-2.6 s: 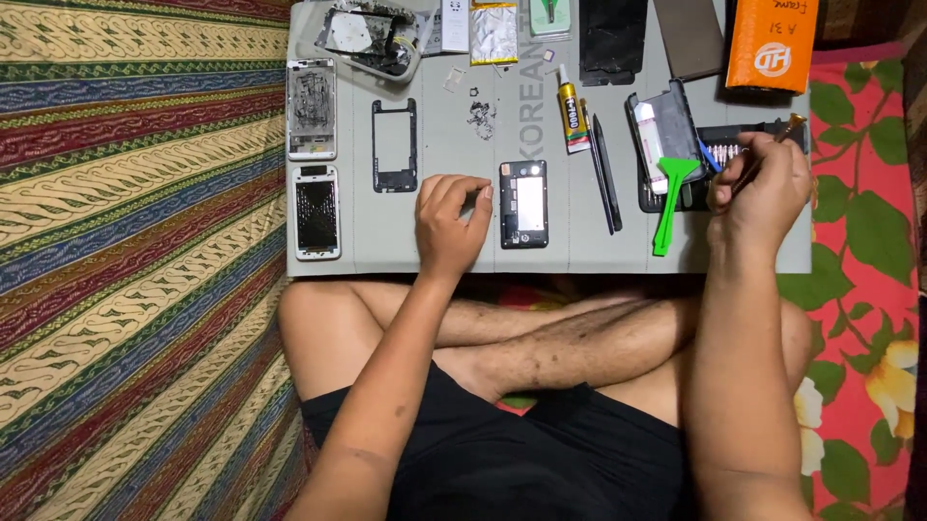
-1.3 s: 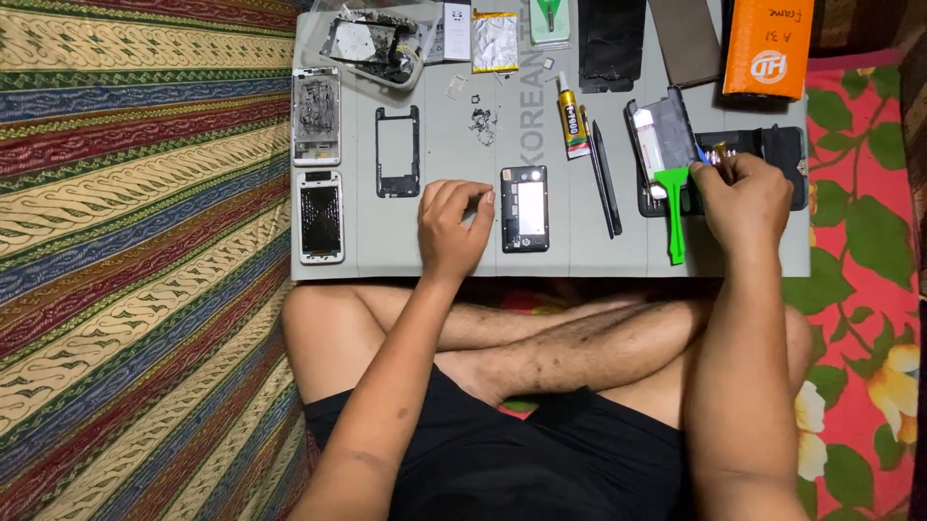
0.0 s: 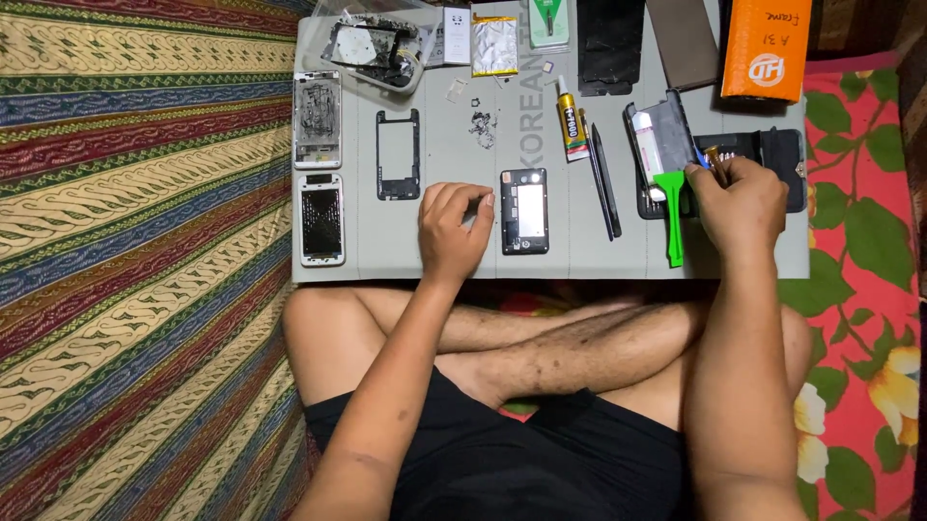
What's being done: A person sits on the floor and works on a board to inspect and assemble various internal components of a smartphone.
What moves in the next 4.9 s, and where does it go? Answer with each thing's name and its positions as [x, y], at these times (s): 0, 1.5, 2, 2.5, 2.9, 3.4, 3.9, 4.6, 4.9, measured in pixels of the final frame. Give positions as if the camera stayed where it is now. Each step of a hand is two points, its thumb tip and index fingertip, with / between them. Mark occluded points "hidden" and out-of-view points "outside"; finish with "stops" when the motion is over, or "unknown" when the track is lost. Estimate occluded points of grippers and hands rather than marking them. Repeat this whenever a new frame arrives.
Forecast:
left hand: [487, 200]/[488, 194] [487, 199]/[487, 196] [488, 200]/[488, 198] [488, 201]/[488, 196] [487, 201]/[489, 196] [487, 200]/[488, 196] [485, 200]/[487, 197] [512, 206]/[510, 207] [658, 286]/[673, 281]

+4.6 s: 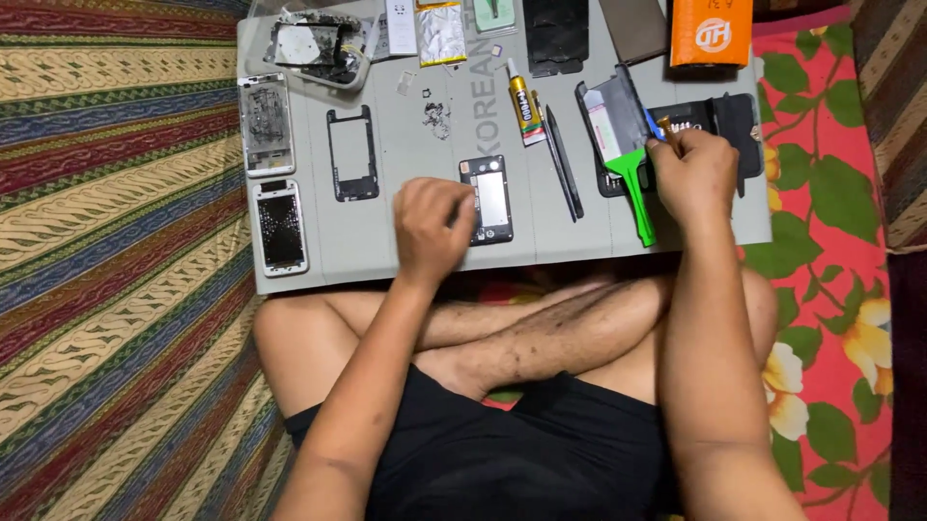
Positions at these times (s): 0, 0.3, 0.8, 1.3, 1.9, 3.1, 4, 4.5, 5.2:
copper precision screwdriver: [674, 142] [669, 135] [709, 124] [707, 113] [728, 114] [714, 123] [658, 159] [663, 153] [684, 142]
green plastic scraper: [634, 192] [634, 192] [606, 184] [568, 150] [575, 131] [591, 128] stops
dark phone panel with white label: [614, 119] [608, 116] [659, 92] [660, 85] [605, 88] stops
left hand: [473, 194]/[472, 196] [625, 262]/[639, 255] [628, 249]/[639, 233] [588, 219]/[587, 196] [626, 194]/[626, 166] [630, 177]/[631, 160] [627, 188]/[625, 162] [635, 190]/[628, 164] [630, 165]/[626, 158]
right hand: [658, 143]/[667, 162] [655, 142]/[663, 160] [690, 126]/[689, 140] [689, 118]/[692, 126] [705, 123]/[703, 130] [692, 133]/[692, 152] [651, 178]/[654, 156] [659, 171]/[651, 163] [672, 150]/[669, 146]

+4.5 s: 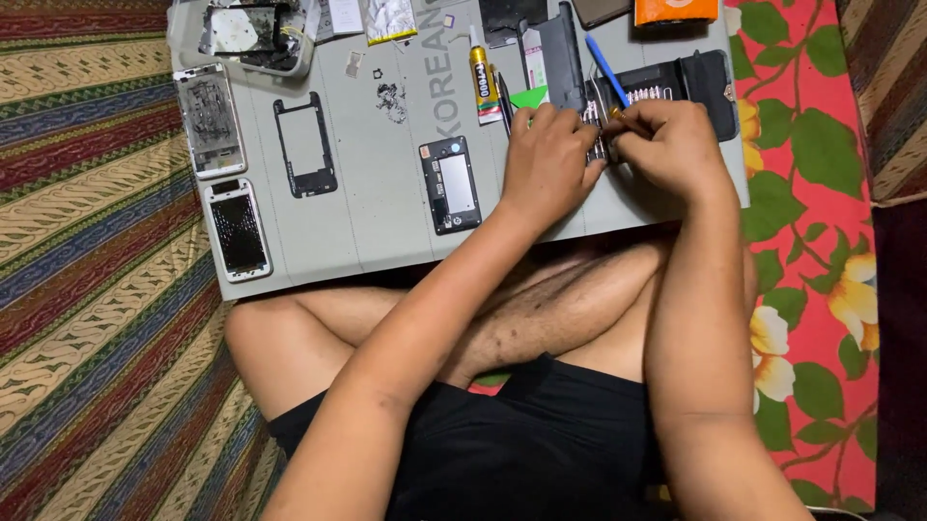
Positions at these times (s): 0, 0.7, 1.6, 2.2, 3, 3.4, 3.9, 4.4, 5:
copper precision screwdriver: [626, 122] [646, 109] [711, 102] [692, 111] [701, 110] [698, 109] [696, 110] [667, 110] [654, 116]
blue pry stick: [607, 72] [607, 72] [607, 72] [607, 72] [607, 72] [607, 72] [617, 79] [612, 57] [611, 52]
left hand: [599, 164]/[589, 137] [591, 137]/[586, 131] [588, 140]/[585, 136] [589, 146]/[588, 132] [628, 151]/[617, 111] [632, 145]/[621, 103] [623, 134]/[635, 97] [619, 133]/[620, 98] [618, 139]/[619, 103]
right hand: [623, 141]/[615, 133] [634, 118]/[632, 114] [693, 123]/[693, 111] [669, 140]/[679, 128] [689, 133]/[689, 125] [684, 130]/[689, 129] [679, 136]/[680, 124] [650, 146]/[657, 126] [655, 125]/[658, 118]

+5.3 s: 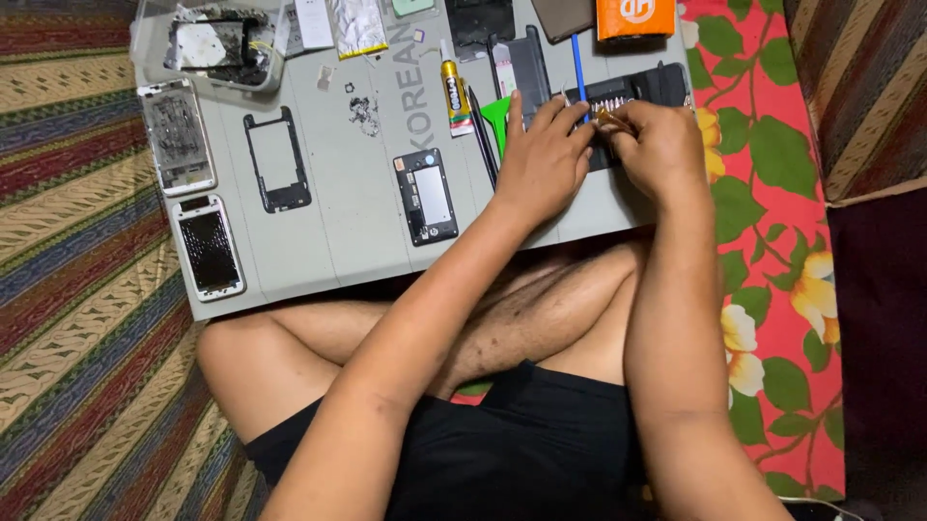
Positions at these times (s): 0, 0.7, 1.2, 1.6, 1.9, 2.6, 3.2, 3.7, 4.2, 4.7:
copper precision screwdriver: [618, 124] [616, 111] [616, 116] [611, 113] [625, 109] [617, 95] [613, 108] [613, 89] [641, 85] [569, 104]
left hand: [586, 150]/[585, 123] [583, 152]/[587, 134] [591, 160]/[590, 130] [595, 158]/[591, 129] [595, 144]/[589, 114] [586, 147]/[585, 113] [590, 143]/[581, 112] [584, 133]/[584, 115] [590, 133]/[580, 121] [504, 151]/[497, 137]
right hand: [618, 131]/[617, 122] [616, 121]/[614, 101] [623, 122]/[613, 100] [620, 118]/[612, 99] [626, 125]/[612, 105] [608, 109]/[606, 102] [611, 119]/[607, 102] [616, 109]/[613, 90] [625, 84]/[630, 82] [544, 122]/[557, 116]

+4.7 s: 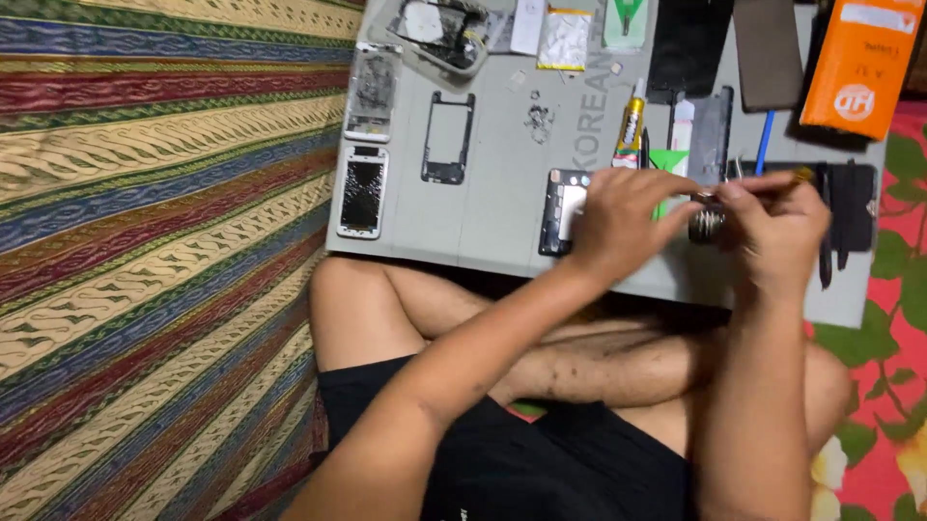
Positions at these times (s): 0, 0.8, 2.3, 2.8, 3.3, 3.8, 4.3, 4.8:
copper precision screwdriver: [768, 182] [721, 181] [724, 181] [723, 180] [720, 181] [730, 179] [581, 237] [565, 197]
black opened smartphone: [563, 213] [572, 213] [573, 216] [572, 214] [573, 214] [581, 205] [571, 205] [571, 205]
small metal screwdriver bit: hidden hidden hidden hidden hidden hidden [600, 249] [614, 231]
left hand: [694, 205]/[693, 190] [592, 192]/[595, 184] [601, 200]/[609, 190] [596, 202]/[606, 192] [599, 200]/[601, 192] [589, 177]/[603, 166] [581, 222]/[585, 226] [534, 155]/[552, 173]
right hand: [732, 192]/[748, 189] [690, 176]/[676, 180] [691, 182]/[680, 176] [691, 183]/[679, 176] [687, 182]/[680, 181] [731, 187]/[690, 178] [592, 261]/[579, 219] [630, 240]/[623, 247]

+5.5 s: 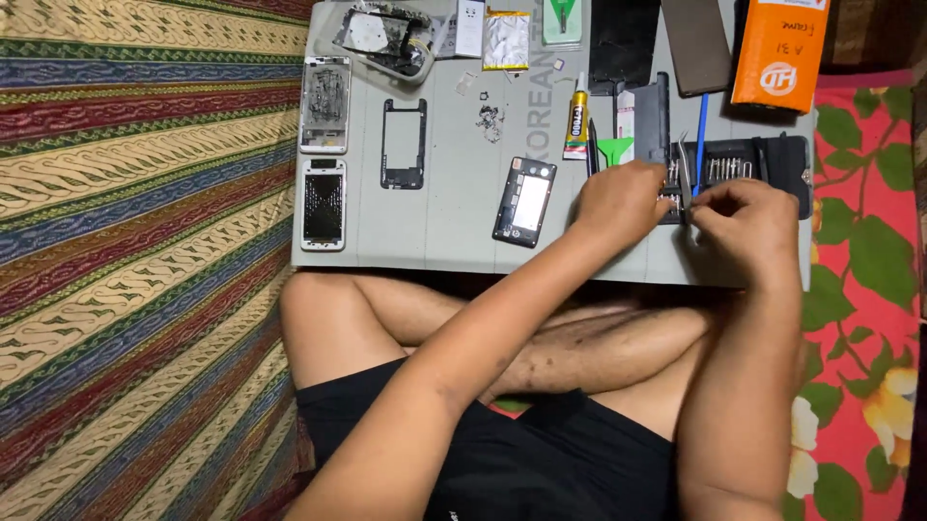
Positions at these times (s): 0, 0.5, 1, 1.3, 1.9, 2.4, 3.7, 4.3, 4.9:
copper precision screwdriver: [666, 177] [665, 181] [656, 183] [656, 182] [656, 175] [662, 172] [659, 170] [625, 190] [593, 201]
left hand: [663, 201]/[650, 188] [664, 194]/[653, 188] [656, 188]/[647, 190] [652, 193]/[647, 193] [650, 191]/[653, 179] [651, 180]/[650, 170] [581, 207]/[607, 187] [542, 227]/[553, 210] [546, 222]/[540, 212]
right hand: [703, 212]/[704, 205] [694, 210]/[695, 195] [684, 199]/[682, 191] [680, 198]/[679, 192] [668, 189]/[672, 190] [674, 181]/[674, 178] [700, 158]/[696, 156] [675, 164]/[664, 164] [639, 172]/[630, 171]

